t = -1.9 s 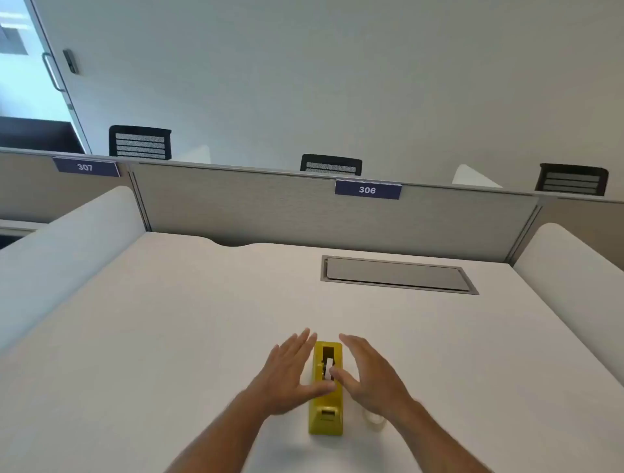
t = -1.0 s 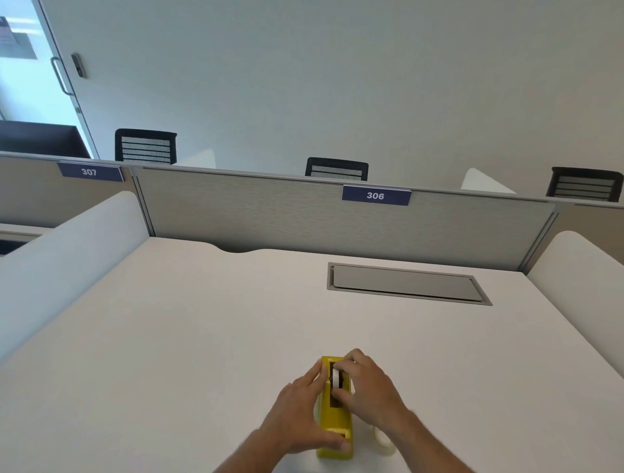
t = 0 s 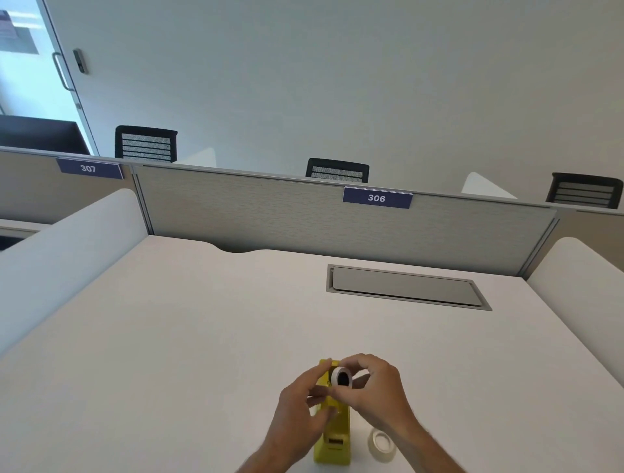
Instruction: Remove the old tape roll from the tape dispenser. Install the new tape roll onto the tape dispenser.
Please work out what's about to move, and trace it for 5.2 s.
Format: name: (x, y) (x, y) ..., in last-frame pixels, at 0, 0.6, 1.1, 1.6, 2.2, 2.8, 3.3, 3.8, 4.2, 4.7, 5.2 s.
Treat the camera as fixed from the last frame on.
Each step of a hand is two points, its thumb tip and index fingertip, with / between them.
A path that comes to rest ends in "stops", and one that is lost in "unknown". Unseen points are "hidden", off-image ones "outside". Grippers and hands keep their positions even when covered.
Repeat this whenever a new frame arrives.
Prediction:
thin white tape roll: (341, 378) (341, 392) (340, 395) (344, 393) (378, 405) (380, 406) hidden hidden hidden hidden hidden
full clear tape roll: (382, 445) (382, 445) (382, 445) (382, 445) (382, 445) (382, 445) (368, 417) (358, 403) (354, 400) (349, 401) (341, 392)
black tape spindle: (344, 379) (341, 392) (339, 395) (331, 391) (330, 384) (332, 386) (334, 391) (344, 395) (344, 397) (342, 399) (335, 392)
left hand: (330, 408)/(330, 364) (337, 405)/(341, 375) (339, 401)/(343, 372) (339, 402)/(350, 376) (330, 395)/(331, 368) (334, 400)/(334, 379) (335, 401)/(336, 377) (341, 403)/(345, 381) (341, 403)/(351, 382) (341, 407)/(354, 386) (332, 403)/(337, 377)
right hand: (328, 394)/(336, 373) (339, 396)/(339, 386) (338, 396)/(339, 387) (345, 390)/(344, 384) (386, 406)/(381, 404) (371, 426)/(381, 414) (357, 434)/(363, 406) (352, 412)/(353, 392) (348, 405)/(350, 384) (342, 408)/(344, 386) (333, 417)/(338, 381)

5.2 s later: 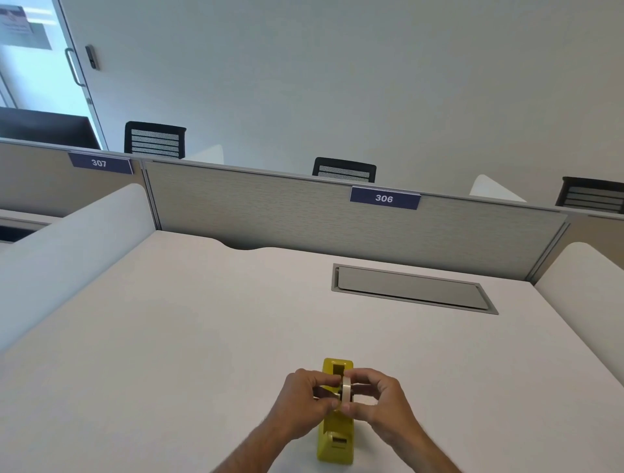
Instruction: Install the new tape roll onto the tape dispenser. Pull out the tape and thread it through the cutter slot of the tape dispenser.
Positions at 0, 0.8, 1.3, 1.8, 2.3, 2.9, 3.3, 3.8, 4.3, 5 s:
left hand: (337, 402)/(342, 376) (344, 424)/(325, 355) (343, 425)/(324, 356) (340, 409)/(337, 365) (345, 403)/(341, 372) (349, 406)/(340, 373) (347, 405)/(339, 374) (350, 401)/(340, 372) (350, 406)/(339, 375) (349, 407)/(338, 375)
right hand: (338, 415)/(343, 380) (336, 402)/(336, 369) (335, 408)/(333, 368) (339, 402)/(333, 377) (338, 389)/(331, 376) (340, 386)/(334, 378) (338, 385)/(333, 379) (338, 389)/(336, 382) (339, 386)/(334, 380) (338, 383)/(330, 377)

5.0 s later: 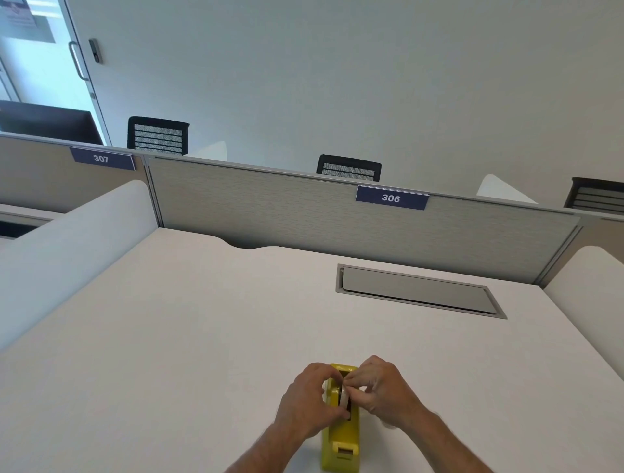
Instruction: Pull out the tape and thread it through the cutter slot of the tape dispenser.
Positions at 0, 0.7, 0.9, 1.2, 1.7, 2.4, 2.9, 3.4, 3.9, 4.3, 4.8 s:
right hand: (343, 390)/(335, 384) (342, 403)/(340, 389) (345, 390)/(340, 391) (344, 396)/(341, 393) (343, 401)/(343, 395) (344, 393)/(346, 398) (344, 391)/(346, 399) (343, 393)/(341, 394) (345, 388)/(345, 390) (344, 404)/(339, 387) (345, 394)/(342, 392)

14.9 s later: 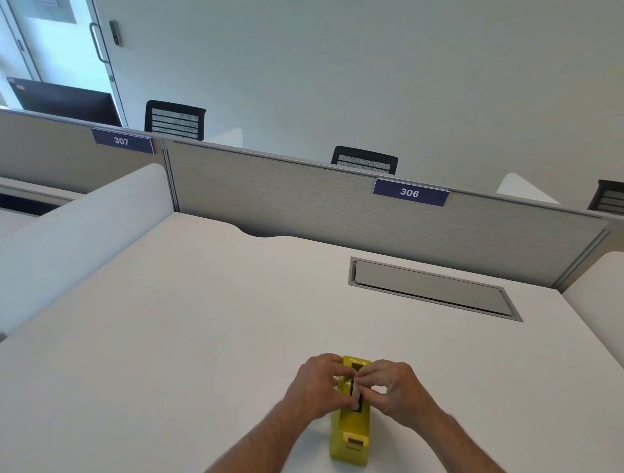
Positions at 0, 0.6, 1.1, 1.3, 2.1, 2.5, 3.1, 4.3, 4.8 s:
right hand: (360, 390)/(355, 386) (355, 393)/(355, 386) (359, 387)/(355, 385) (359, 384)/(357, 385) (355, 381)/(356, 384) (355, 377)/(356, 381) (354, 385)/(352, 383) (358, 369)/(360, 377) (357, 374)/(360, 380)

